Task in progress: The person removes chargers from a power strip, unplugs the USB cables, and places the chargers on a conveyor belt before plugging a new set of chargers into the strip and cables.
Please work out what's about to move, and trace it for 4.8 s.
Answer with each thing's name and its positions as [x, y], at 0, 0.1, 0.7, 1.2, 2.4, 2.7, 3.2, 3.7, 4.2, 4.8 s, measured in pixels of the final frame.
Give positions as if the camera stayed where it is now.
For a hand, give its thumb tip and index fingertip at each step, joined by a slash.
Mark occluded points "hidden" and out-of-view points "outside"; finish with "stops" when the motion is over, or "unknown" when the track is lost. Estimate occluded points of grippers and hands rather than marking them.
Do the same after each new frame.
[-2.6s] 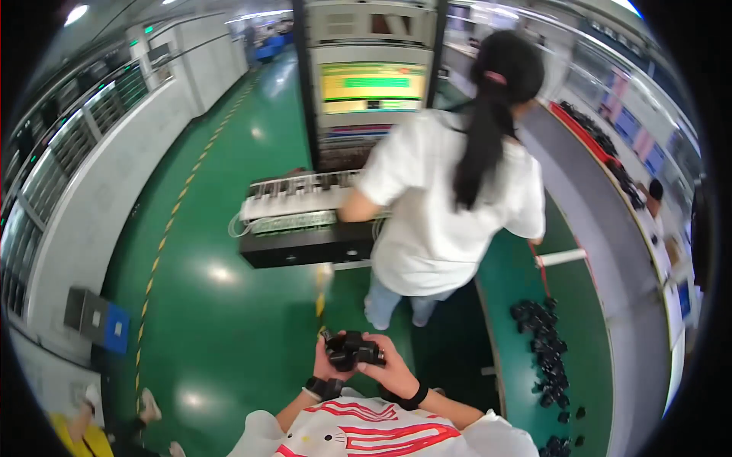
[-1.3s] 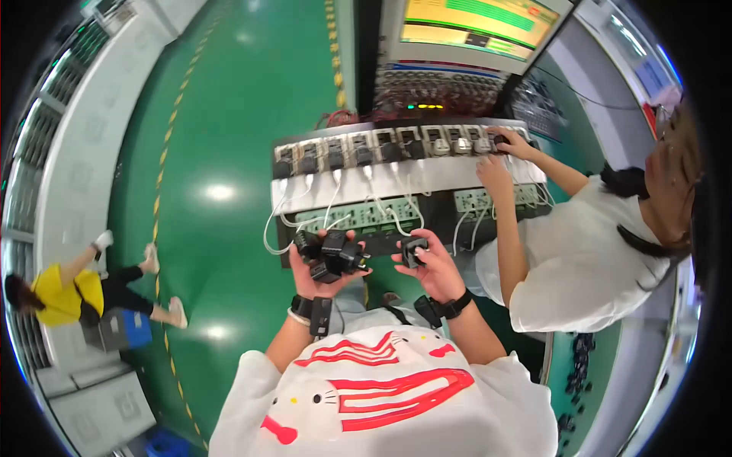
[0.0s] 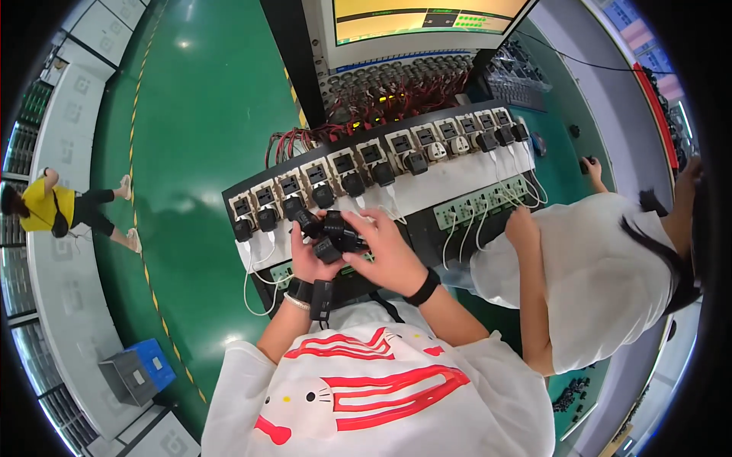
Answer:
black charger: [353, 239] [354, 238] [392, 226] [458, 161] [438, 155] stops
black charger: [334, 223] [338, 220] [358, 219] [348, 227] [350, 217] [364, 229] [466, 148] [455, 150] stops
black charger: [307, 222] [314, 221] [336, 222] [325, 227] [327, 226] [341, 225] [342, 222] [327, 222] [321, 224] [346, 230]
black charger: [327, 251] [332, 249] [353, 249] [343, 255] [344, 249] [353, 247] [343, 252] [332, 250] hidden hidden
left hand: [291, 223]/[322, 212] [296, 220]/[327, 211] [313, 219]/[347, 210] [306, 228]/[335, 219] [309, 224]/[343, 211] [321, 222]/[355, 218] [320, 220]/[350, 220] [310, 220]/[336, 216] [339, 232]/[325, 215] [362, 246]/[352, 217]
right hand: [357, 252]/[353, 212] [358, 259]/[353, 221] [387, 233]/[394, 213] [450, 159]/[456, 147] [354, 228]/[362, 205] [374, 237]/[373, 217] [468, 151]/[477, 136] [461, 157]/[468, 137] [463, 150]/[466, 133] [444, 156]/[456, 136]

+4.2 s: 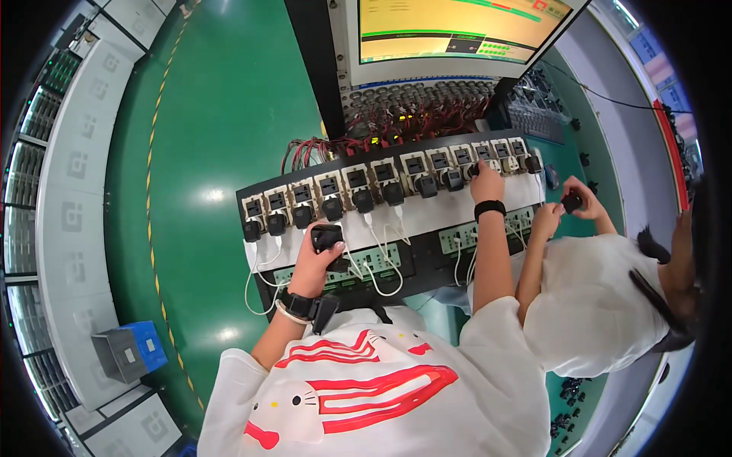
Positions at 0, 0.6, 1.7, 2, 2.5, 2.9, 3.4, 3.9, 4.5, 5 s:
black charger: [326, 236] [350, 244] [510, 182] [502, 170] [498, 167] [490, 168] [502, 172] stops
black charger: hidden hidden [371, 265] [375, 262] [356, 275] [361, 262] [393, 241] [415, 243] [519, 167] [519, 167]
left hand: [344, 245]/[332, 227] [364, 261]/[358, 232] [377, 269]/[376, 255] [378, 267]/[379, 255] [354, 254]/[360, 251] [353, 241]/[361, 237] [378, 228]/[385, 221] [389, 230]/[400, 228] [376, 247]/[384, 244] [385, 242]/[393, 243]
right hand: [477, 176]/[481, 159] [456, 182]/[469, 162] [518, 177]/[516, 168] [497, 167]/[505, 158] [494, 167]/[500, 155] [490, 176]/[501, 153] [389, 258]/[396, 229] [411, 253]/[411, 226] [512, 167]/[523, 162] [500, 178]/[516, 170]

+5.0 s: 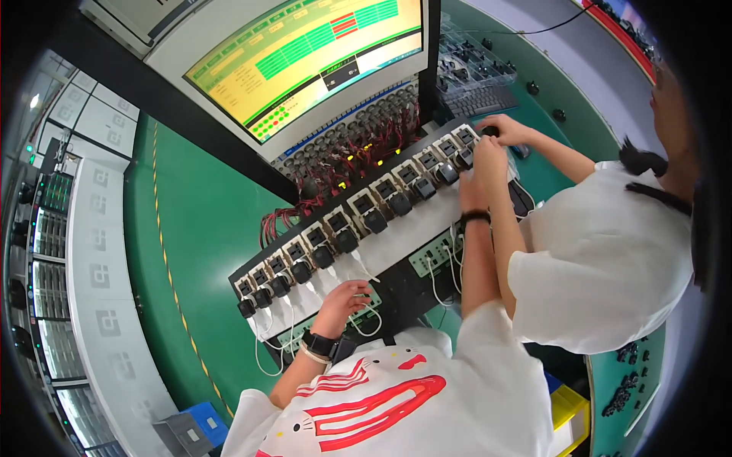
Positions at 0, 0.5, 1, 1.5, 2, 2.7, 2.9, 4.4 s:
white USB cable: hidden [405, 302] [387, 288] [371, 277] [382, 266] [396, 291] stops
white USB cable: hidden hidden hidden hidden [455, 264] [455, 264] [456, 266] [409, 230]
left hand: [350, 290]/[362, 286] [348, 287]/[358, 284] [371, 209]/[372, 202] [373, 212]/[374, 208] [374, 214]/[375, 210] [375, 214]/[377, 210] [371, 213]/[373, 208] [400, 206]/[396, 194]
right hand: [458, 176]/[471, 159] [404, 324]/[398, 302] [394, 245]/[400, 237] [381, 241]/[383, 244] [385, 240]/[387, 245] [383, 237]/[386, 238] [429, 252]/[438, 242] [407, 217]/[402, 230]

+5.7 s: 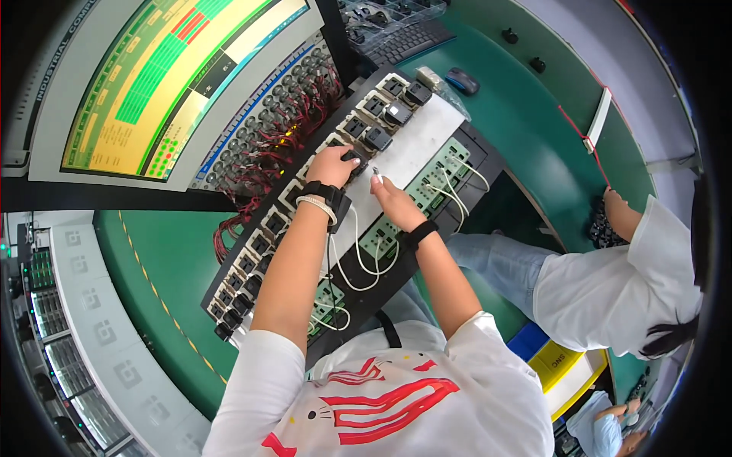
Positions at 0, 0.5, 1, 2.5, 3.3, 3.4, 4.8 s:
black charger: hidden hidden hidden [255, 377] [223, 428] [220, 428] [267, 283]
white USB cable: [389, 260] [381, 256] [379, 254] [382, 222] [382, 222] [382, 222] hidden
white USB cable: hidden hidden hidden [313, 322] [274, 374] [273, 375] hidden
left hand: [357, 161]/[349, 148] [353, 165]/[347, 150] [354, 165]/[347, 150] [289, 351]/[281, 326] [264, 397]/[259, 380] [263, 397]/[257, 379] [289, 268]/[289, 248]
right hand: [378, 178]/[377, 188] [377, 180]/[378, 190] [371, 179]/[374, 190] [290, 345]/[298, 336] [268, 387]/[273, 382] [266, 386]/[271, 381] [320, 293]/[318, 271]

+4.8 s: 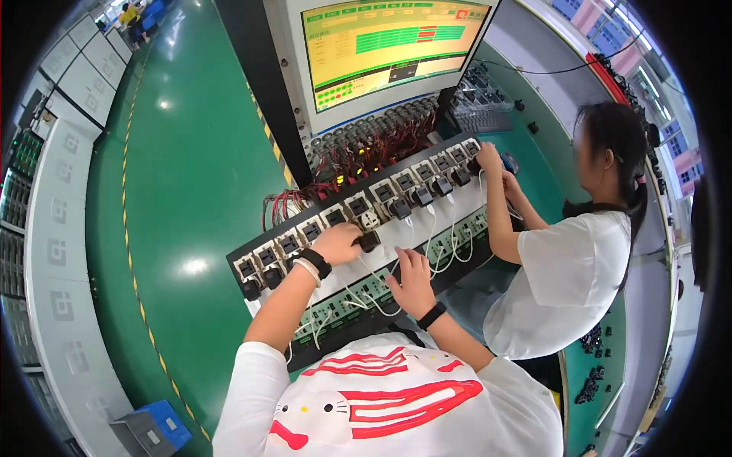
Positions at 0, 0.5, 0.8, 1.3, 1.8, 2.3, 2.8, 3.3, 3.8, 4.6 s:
black charger: hidden [354, 248] [341, 308] [330, 343] [352, 321] [334, 245] [365, 245] stops
black charger: [324, 251] [324, 251] [324, 251] [324, 251] [324, 251] [324, 251] [324, 252] [325, 252] [335, 310] [277, 300]
white USB cable: hidden hidden [349, 293] [375, 306] [372, 299] [389, 325] [395, 322] [380, 316] [379, 321] [376, 329]
white USB cable: [348, 286] [348, 286] [348, 286] [348, 286] [348, 286] [348, 286] [348, 286] [348, 286] [358, 331] [386, 266]
left hand: [357, 248]/[361, 232] [348, 263]/[354, 248] [341, 315]/[337, 302] [328, 349]/[325, 335] [343, 327]/[342, 316] [333, 251]/[334, 239] [356, 238]/[366, 217] [320, 260]/[333, 249] [334, 318]/[333, 302] [285, 307]/[277, 293]
right hand: [393, 273]/[399, 253] [352, 265]/[356, 258] [345, 309]/[349, 307] [339, 343]/[339, 341] [363, 323]/[361, 324] [405, 279]/[398, 287] [407, 279]/[402, 284] [372, 296]/[374, 294] [339, 314]/[345, 313] [398, 288]/[395, 293]

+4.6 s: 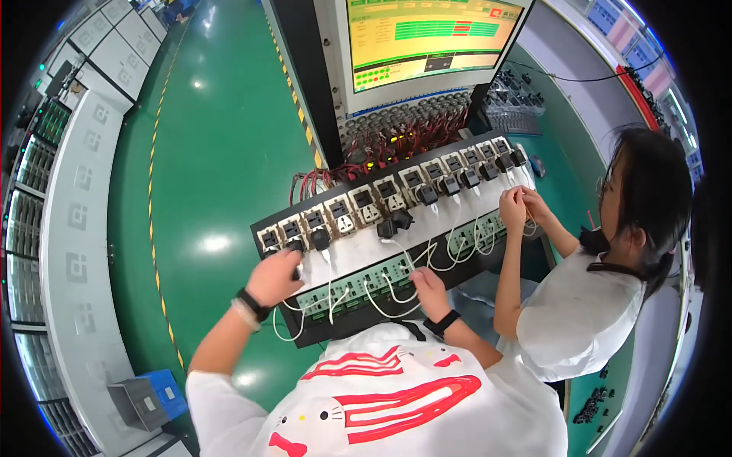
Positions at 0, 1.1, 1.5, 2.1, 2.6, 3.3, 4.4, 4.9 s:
black charger: [294, 272] [369, 236] [344, 276] [354, 293] [356, 276] [345, 229] [339, 230] [369, 212]
white USB cable: [389, 313] [376, 316] [373, 309] hidden hidden hidden hidden [391, 283]
white USB cable: [405, 251] [376, 260] [379, 264] hidden hidden hidden hidden hidden
left hand: [301, 281]/[295, 266] [363, 247]/[371, 230] [347, 288]/[349, 264] [362, 304]/[358, 281] [357, 284]/[349, 264] [315, 289]/[313, 278] [294, 280]/[294, 274] [302, 282]/[303, 276]
right hand: [415, 274]/[411, 279] [382, 286]/[385, 284] [381, 301]/[383, 296] [368, 302]/[354, 277] [361, 285]/[364, 267] [345, 234]/[363, 227] [344, 244]/[350, 216] [372, 221]/[376, 201]

